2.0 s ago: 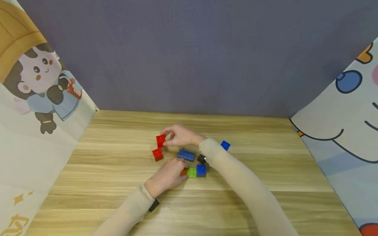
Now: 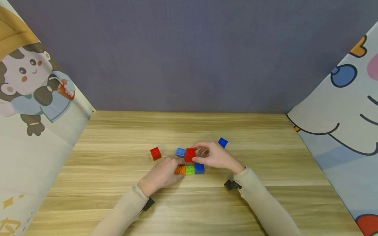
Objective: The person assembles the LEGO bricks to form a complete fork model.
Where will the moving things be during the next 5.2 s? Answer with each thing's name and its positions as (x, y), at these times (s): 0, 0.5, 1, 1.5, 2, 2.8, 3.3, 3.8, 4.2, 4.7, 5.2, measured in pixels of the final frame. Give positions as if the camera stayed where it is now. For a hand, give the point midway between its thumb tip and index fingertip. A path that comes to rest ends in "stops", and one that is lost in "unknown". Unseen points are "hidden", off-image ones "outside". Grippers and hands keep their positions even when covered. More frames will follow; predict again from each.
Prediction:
red square brick: (190, 155) (188, 162) (188, 165) (188, 168) stops
right hand: (193, 156) (190, 163) (190, 168) (191, 170) (190, 172) (190, 170) (189, 171) (188, 172) (188, 172) (199, 170) (201, 172)

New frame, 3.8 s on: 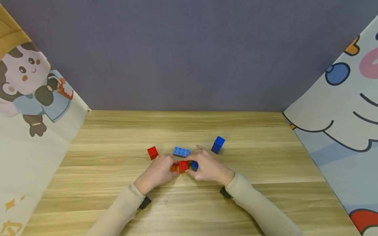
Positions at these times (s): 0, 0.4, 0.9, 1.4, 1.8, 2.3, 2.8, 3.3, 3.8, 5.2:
left hand: (181, 173) (182, 172) (182, 171) (183, 173) (181, 175) (182, 174) (182, 172) (170, 164) (152, 151) (152, 153)
right hand: (185, 168) (185, 168) (195, 166) (198, 168) (195, 168) (186, 168) stops

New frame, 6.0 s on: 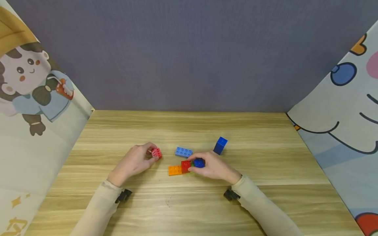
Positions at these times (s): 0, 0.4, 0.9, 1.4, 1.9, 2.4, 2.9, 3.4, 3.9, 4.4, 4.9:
red square brick: (157, 153) (161, 157) (171, 164) (172, 168) (173, 168) stops
left hand: (158, 156) (163, 160) (174, 168) (174, 170) (175, 171) (175, 171) (189, 169) stops
right hand: (189, 167) (189, 168) (190, 168) (189, 168) (189, 168) (190, 168) (190, 169) (198, 167) stops

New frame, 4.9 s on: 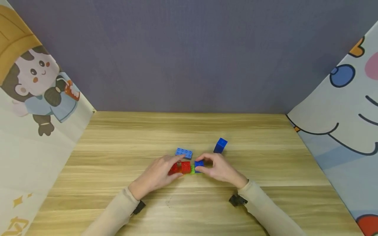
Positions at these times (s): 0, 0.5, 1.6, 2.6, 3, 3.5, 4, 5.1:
red square brick: (186, 167) (186, 167) (186, 168) (188, 164) (188, 159) stops
red square brick: (174, 169) (174, 169) (173, 169) (175, 165) (176, 159) stops
orange flat plate: (178, 172) (178, 172) (179, 172) (181, 167) (182, 161) stops
blue brick with green plate: (197, 167) (197, 167) (197, 167) (199, 163) (200, 160) stops
light blue long brick: (184, 153) (184, 153) (182, 153) (183, 154) (187, 169) (188, 178) stops
left hand: (185, 167) (177, 150) (181, 153) (179, 156) (182, 171) (184, 180) (184, 180) (172, 170)
right hand: (196, 167) (197, 167) (197, 167) (198, 163) (198, 160) stops

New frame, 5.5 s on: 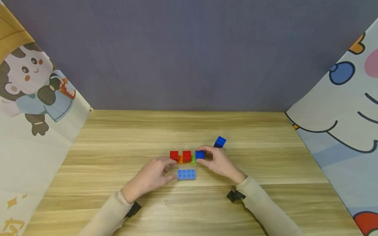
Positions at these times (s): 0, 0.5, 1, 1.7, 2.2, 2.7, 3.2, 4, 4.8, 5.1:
red square brick: (187, 156) (187, 156) (187, 156) (188, 157) (186, 163) (186, 167) stops
red square brick: (174, 156) (174, 157) (174, 156) (175, 158) (172, 164) (172, 168) stops
orange flat plate: (180, 159) (180, 159) (180, 160) (181, 162) (179, 168) (179, 172) stops
blue brick with green plate: (198, 156) (198, 156) (198, 157) (200, 158) (198, 163) (198, 167) (198, 168) stops
left hand: (178, 172) (180, 177) (179, 177) (173, 172) (173, 166) (173, 171) stops
right hand: (197, 157) (197, 157) (198, 156) (200, 158) (198, 164) (198, 168) (199, 170) (200, 172) stops

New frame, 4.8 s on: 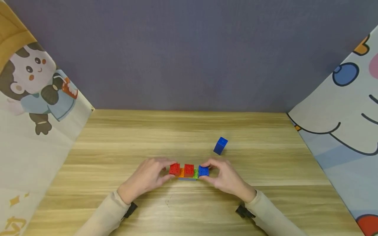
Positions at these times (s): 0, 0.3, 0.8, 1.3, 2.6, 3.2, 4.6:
red square brick: (189, 170) (188, 170) (189, 170) (188, 166) (187, 157) (186, 156) (182, 149)
red square brick: (175, 170) (174, 170) (174, 170) (174, 167) (175, 159) (175, 157) (171, 151)
blue brick with green plate: (201, 172) (200, 171) (200, 171) (199, 165) (198, 156) (197, 156) (193, 149)
light blue long brick: (188, 179) (188, 179) (188, 178) (187, 174) (189, 166) (188, 165) (184, 159)
left hand: (177, 171) (176, 172) (176, 172) (176, 169) (187, 159) (187, 158) (183, 152)
right hand: (201, 175) (200, 175) (200, 173) (199, 167) (197, 157) (206, 150) (224, 145)

